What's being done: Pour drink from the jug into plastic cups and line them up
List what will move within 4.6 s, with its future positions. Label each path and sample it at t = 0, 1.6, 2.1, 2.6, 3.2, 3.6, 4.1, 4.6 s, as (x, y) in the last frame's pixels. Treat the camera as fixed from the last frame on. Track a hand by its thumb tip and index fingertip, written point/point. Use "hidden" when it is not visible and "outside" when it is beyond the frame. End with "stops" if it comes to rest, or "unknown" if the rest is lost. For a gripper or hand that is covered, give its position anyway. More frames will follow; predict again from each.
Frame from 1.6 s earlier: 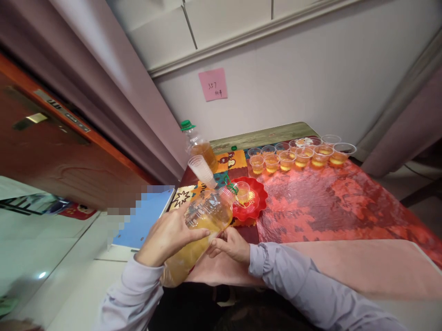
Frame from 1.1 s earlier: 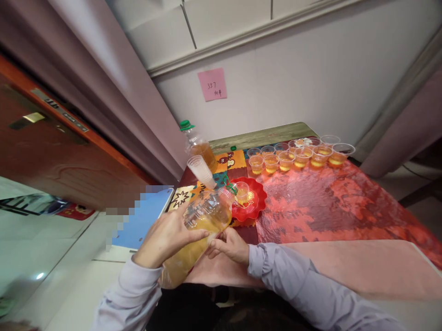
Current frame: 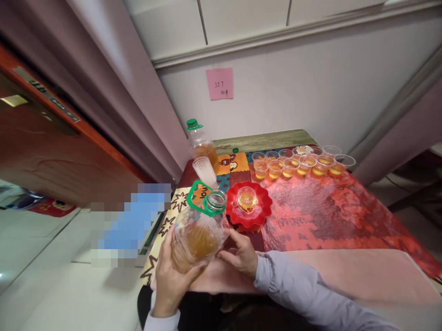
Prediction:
clear jug with green handle: (199, 235) hidden hidden (184, 238) (188, 242) (188, 242) (187, 240) (188, 235)
clear plastic cup: (247, 200) (325, 176) (345, 177) (352, 178) stops
clear plastic cup: hidden hidden hidden hidden hidden (203, 172) (199, 163) (246, 198)
right hand: (216, 256)/(216, 237) (315, 174)/(330, 171) (338, 173)/(357, 172) (340, 168)/(368, 161) (214, 170)/(212, 171) (204, 172)/(205, 174) (199, 162)/(202, 161) (249, 200)/(250, 202)

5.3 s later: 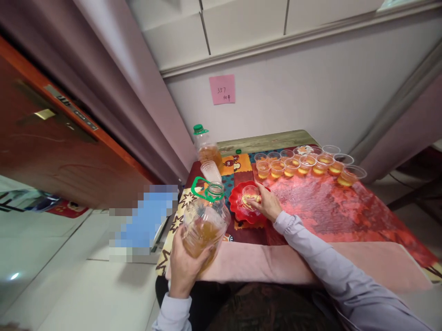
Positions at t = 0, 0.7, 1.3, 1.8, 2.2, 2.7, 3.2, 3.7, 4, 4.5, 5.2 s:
clear jug with green handle: (205, 225) (209, 228) (213, 227) (213, 226) (213, 223) (213, 221) stops
left hand: (208, 243)/(183, 225) (215, 234)/(193, 210) (217, 231)/(200, 204) (219, 228)/(205, 201) (216, 227)/(204, 199) (215, 226)/(205, 197) (215, 225)/(204, 197) stops
right hand: (248, 200)/(254, 182) (225, 248)/(224, 222) (229, 262)/(225, 248) stops

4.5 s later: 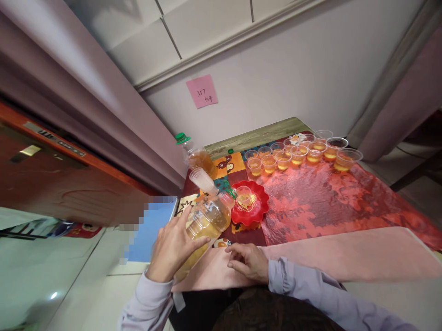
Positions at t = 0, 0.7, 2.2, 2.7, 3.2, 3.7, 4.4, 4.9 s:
clear jug with green handle: (203, 230) (203, 230) (202, 235) (200, 242) stops
clear plastic cup: (244, 198) (244, 198) (244, 198) (242, 198) (244, 197) (248, 186) (322, 163) (321, 161)
left hand: (204, 235)/(192, 206) (204, 235)/(192, 206) (205, 248)/(181, 228) (203, 261)/(176, 242) (201, 261)/(174, 241) (202, 257)/(175, 238) stops
right hand: (229, 266)/(224, 255) (229, 266)/(224, 255) (229, 266)/(226, 259) (243, 208)/(244, 201) (238, 202)/(243, 188) (240, 192)/(248, 180) (313, 163)/(325, 157) (316, 159)/(326, 154)

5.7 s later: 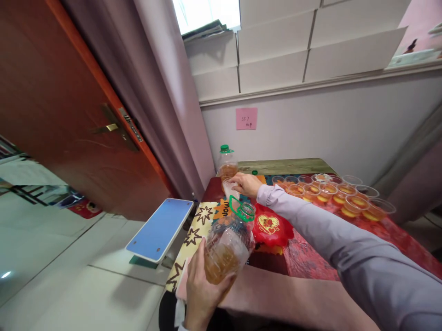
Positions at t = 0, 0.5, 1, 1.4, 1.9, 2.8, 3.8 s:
clear plastic cup: (230, 185) (230, 188) (253, 183) (267, 218) stops
left hand: (232, 269)/(202, 238) (233, 271)/(202, 240) (232, 272)/(202, 241) (233, 268)/(203, 238) (233, 266)/(205, 236) (237, 262)/(212, 232) (240, 250)/(221, 222)
right hand: (234, 188)/(230, 184) (233, 188)/(233, 188) (254, 190)/(258, 191) (269, 220)/(271, 220) (263, 224)/(269, 205) (251, 265)/(246, 238) (253, 255)/(240, 247)

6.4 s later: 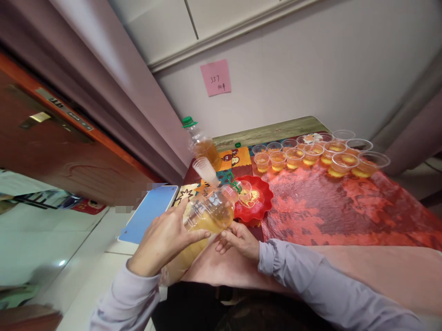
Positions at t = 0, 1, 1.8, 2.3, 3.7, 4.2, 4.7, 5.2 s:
clear jug with green handle: (200, 227) (200, 228) (200, 228) (200, 227) (192, 230) stops
clear plastic cup: (244, 192) (244, 192) (244, 192) (244, 192) (244, 192) (244, 194) (244, 191) (269, 172)
right hand: (220, 233)/(214, 231) (221, 232)/(217, 232) (221, 232)/(216, 232) (220, 232)/(215, 232) (218, 243)/(214, 232) (234, 199)/(240, 182) (236, 197)/(243, 183) (261, 175)/(272, 167)

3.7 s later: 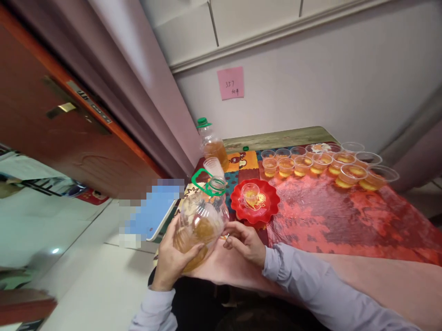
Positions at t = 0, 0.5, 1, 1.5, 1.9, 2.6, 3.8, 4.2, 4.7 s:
clear plastic cup: (251, 196) (251, 196) (250, 193) (278, 177) (322, 175) (324, 175) (319, 180) stops
clear plastic cup: hidden hidden hidden hidden hidden hidden (211, 171) (208, 163) (253, 196)
left hand: (201, 240)/(181, 214) (200, 243)/(175, 220) (200, 242)/(174, 218) (201, 240)/(174, 217) (201, 240)/(173, 217) (200, 241)/(170, 218) (201, 252)/(167, 231) (200, 253)/(168, 229) (201, 248)/(171, 225)
right hand: (226, 240)/(222, 229) (243, 199)/(249, 184) (244, 198)/(251, 185) (270, 178)/(282, 171) (315, 174)/(328, 166) (316, 170)/(328, 168) (213, 168)/(212, 172) (208, 160)/(210, 160) (256, 198)/(258, 200)

